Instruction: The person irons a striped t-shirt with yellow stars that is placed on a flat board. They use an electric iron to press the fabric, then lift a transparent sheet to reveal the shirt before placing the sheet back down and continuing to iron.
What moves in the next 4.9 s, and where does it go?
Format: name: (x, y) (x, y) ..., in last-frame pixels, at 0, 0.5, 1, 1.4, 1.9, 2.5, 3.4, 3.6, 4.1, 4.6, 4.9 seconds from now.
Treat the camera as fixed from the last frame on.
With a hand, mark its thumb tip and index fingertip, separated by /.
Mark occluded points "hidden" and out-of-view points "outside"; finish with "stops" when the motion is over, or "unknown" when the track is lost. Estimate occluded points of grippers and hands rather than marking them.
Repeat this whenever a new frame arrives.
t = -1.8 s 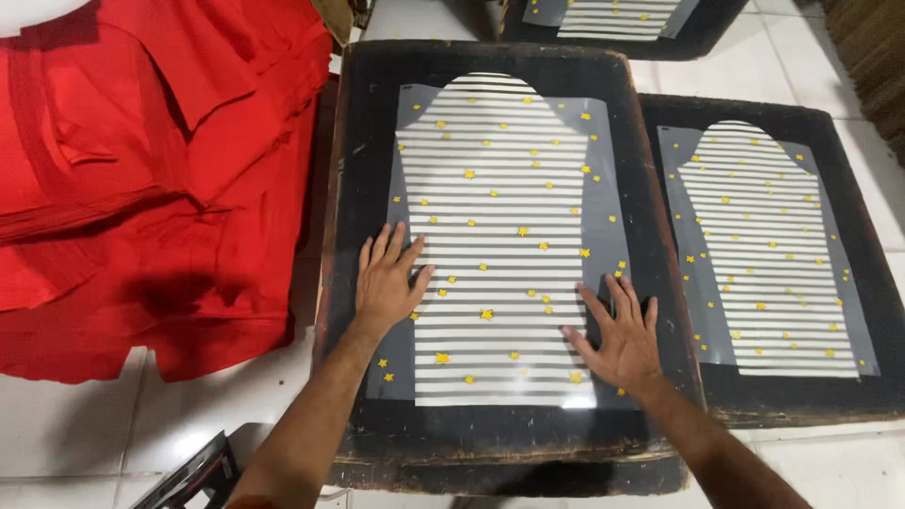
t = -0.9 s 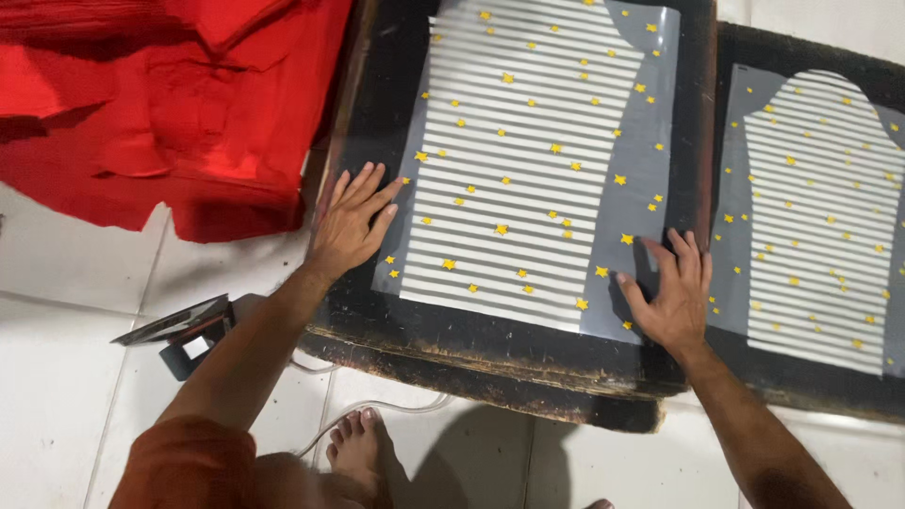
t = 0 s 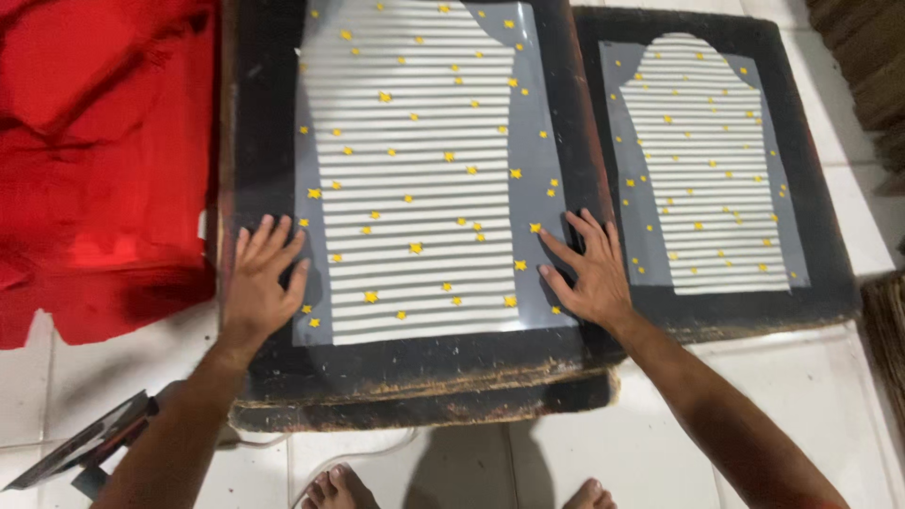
left hand: (306, 264)/(305, 237) (314, 264)/(307, 237) (310, 256)/(307, 226) (305, 257)/(297, 222) (312, 262)/(304, 227) (314, 260)/(304, 224) (337, 170)/(319, 131) (334, 172)/(317, 133) (324, 166)/(309, 133) stops
right hand: (542, 269)/(541, 236) (543, 271)/(540, 237) (545, 256)/(541, 222) (548, 257)/(548, 221) (547, 257)/(547, 222) (549, 259)/(548, 224) (543, 258)/(544, 214) (543, 260)/(543, 217) (548, 249)/(547, 213) stops

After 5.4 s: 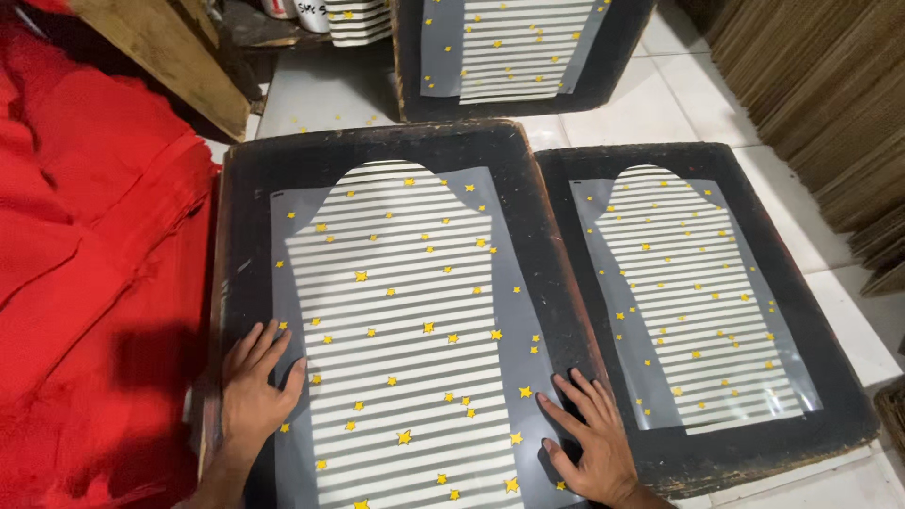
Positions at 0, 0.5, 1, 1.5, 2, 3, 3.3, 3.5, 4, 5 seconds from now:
left hand: (302, 361)/(291, 335) (299, 362)/(290, 336) (298, 362)/(287, 333) (290, 358)/(280, 334) (281, 466)/(275, 435) (271, 477)/(268, 441) (273, 471)/(270, 442) (275, 471)/(272, 441) (268, 473)/(264, 437) (277, 475)/(273, 447)
right hand: (546, 436)/(539, 394) (549, 436)/(539, 399) (547, 439)/(538, 401) (546, 445)/(535, 410) (543, 444)/(531, 413) (546, 444)/(537, 410) (545, 443)/(534, 417) (546, 443)/(536, 417) (553, 440)/(549, 407) (564, 456)/(560, 416)

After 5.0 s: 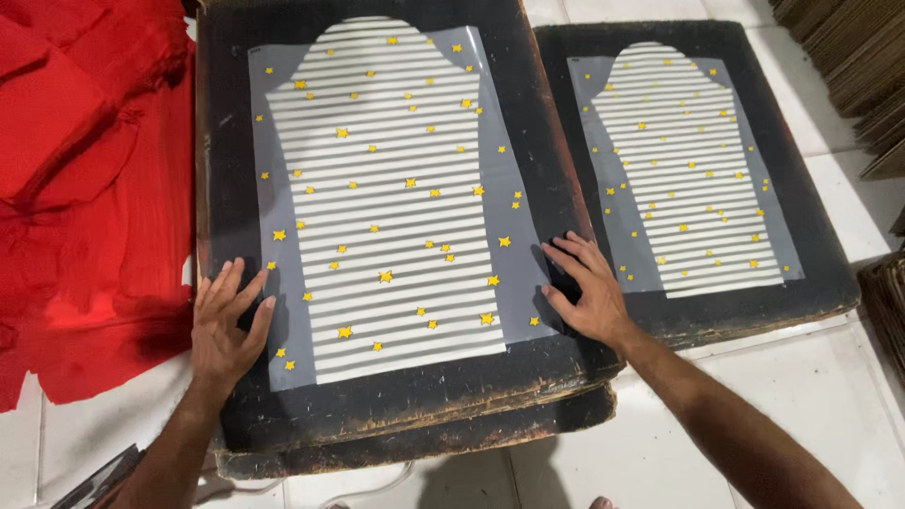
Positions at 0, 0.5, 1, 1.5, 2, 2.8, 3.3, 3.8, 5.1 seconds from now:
right hand: (543, 285)/(540, 247) (541, 288)/(535, 259) (539, 300)/(530, 271) stops

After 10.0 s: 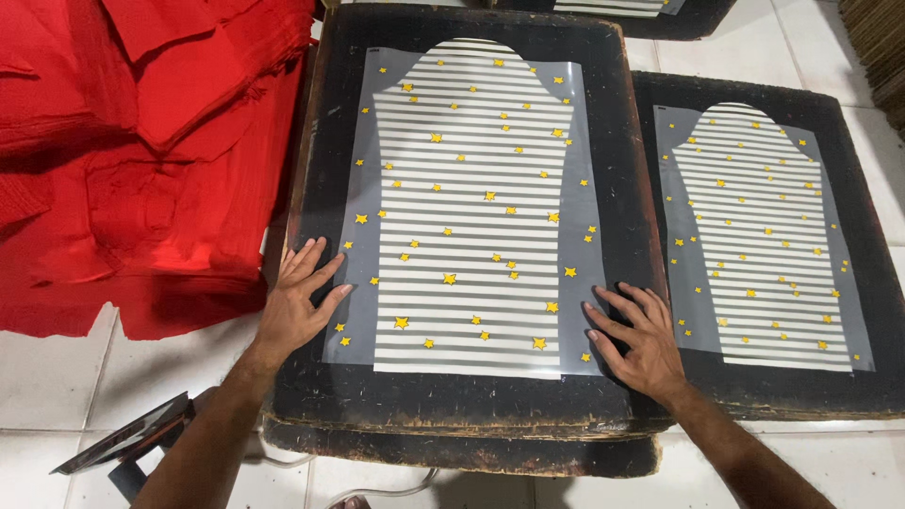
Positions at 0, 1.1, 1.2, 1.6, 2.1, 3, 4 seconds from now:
electric clothes iron: (137, 443) (137, 443) (137, 443) (137, 443) (143, 447) (282, 353) (418, 296)
left hand: (350, 289)/(344, 257) (358, 293)/(346, 258) (357, 293)/(345, 257) (270, 342)/(261, 327) (164, 459)/(148, 478) (253, 408)/(272, 414) (388, 380)/(385, 351)
right hand: (593, 333)/(582, 310) (598, 325)/(589, 305) (598, 325)/(589, 306) (597, 314)/(590, 301) (610, 292)/(611, 284) (310, 396)/(307, 334) (399, 326)/(400, 300)

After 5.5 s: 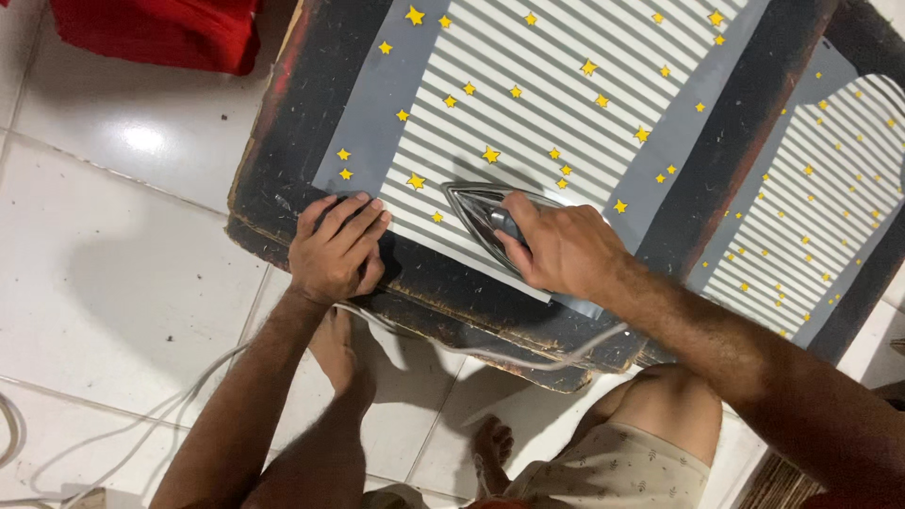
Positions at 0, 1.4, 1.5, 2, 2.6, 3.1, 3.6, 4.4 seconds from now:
electric clothes iron: (512, 232) (514, 208) (514, 209) (508, 219) (412, 178) (414, 176) (454, 107) (468, 115)
left hand: (375, 248)/(393, 220) (414, 248)/(421, 209) (415, 249)/(422, 210) (405, 256)/(410, 226) (400, 253)/(403, 222) (400, 250)/(403, 216) (398, 251)/(403, 217) (443, 231)/(426, 164)
right hand: (507, 241)/(512, 218) (511, 238)/(513, 213) (510, 237)/(514, 212) (510, 247)/(512, 215) (432, 195)/(442, 169) (431, 193)/(438, 163) (465, 101)/(478, 74) (455, 100)/(473, 72)

